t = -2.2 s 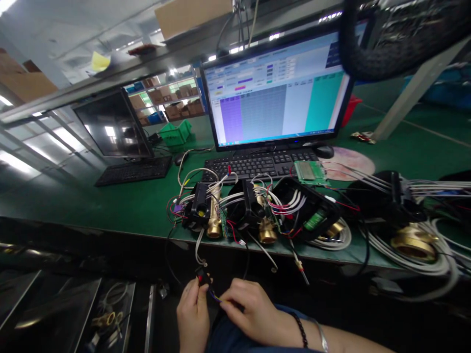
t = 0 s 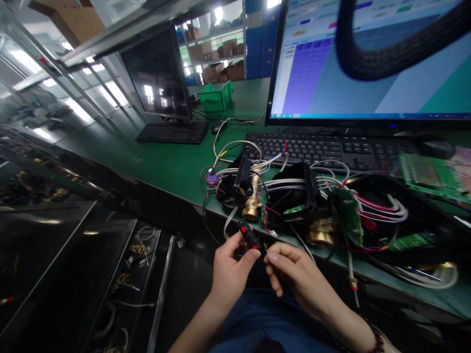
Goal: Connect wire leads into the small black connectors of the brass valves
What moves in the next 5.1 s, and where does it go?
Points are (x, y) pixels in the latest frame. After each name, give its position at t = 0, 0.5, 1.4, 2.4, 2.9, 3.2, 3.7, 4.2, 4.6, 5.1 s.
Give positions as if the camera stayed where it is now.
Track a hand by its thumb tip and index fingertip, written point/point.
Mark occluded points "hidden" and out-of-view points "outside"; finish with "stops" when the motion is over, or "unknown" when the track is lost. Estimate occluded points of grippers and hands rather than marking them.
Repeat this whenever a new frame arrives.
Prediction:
left hand: (259, 247)/(255, 237) (260, 246)/(255, 232) (261, 243)/(256, 233) (260, 245)/(259, 238) (259, 248)/(258, 246) (265, 247)/(262, 245) (263, 246)/(260, 244) (260, 245)/(262, 245) (259, 247)/(261, 258) (257, 247)/(259, 258)
right hand: (265, 252)/(265, 266) (268, 250)/(273, 261) (270, 255)/(272, 267) (266, 251)/(274, 268) (265, 247)/(272, 265) (268, 250)/(267, 260) (272, 253)/(270, 264) (267, 255)/(274, 270) stops

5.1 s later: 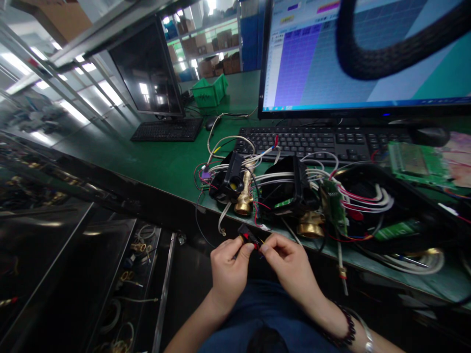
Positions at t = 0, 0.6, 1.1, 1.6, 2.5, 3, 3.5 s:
small black connector with red tabs: (248, 235) (248, 235) (247, 236) (247, 240) (249, 245) stops
left hand: (249, 241)/(252, 252) (252, 241)/(255, 236) (252, 240)/(255, 237) (247, 241)/(252, 251) (248, 239)/(249, 230) stops
right hand: (261, 247)/(265, 260) (264, 244)/(261, 250) (264, 247)/(266, 260) (262, 246)/(264, 260) (263, 247)/(256, 256) (262, 246)/(260, 261) (260, 246)/(258, 261)

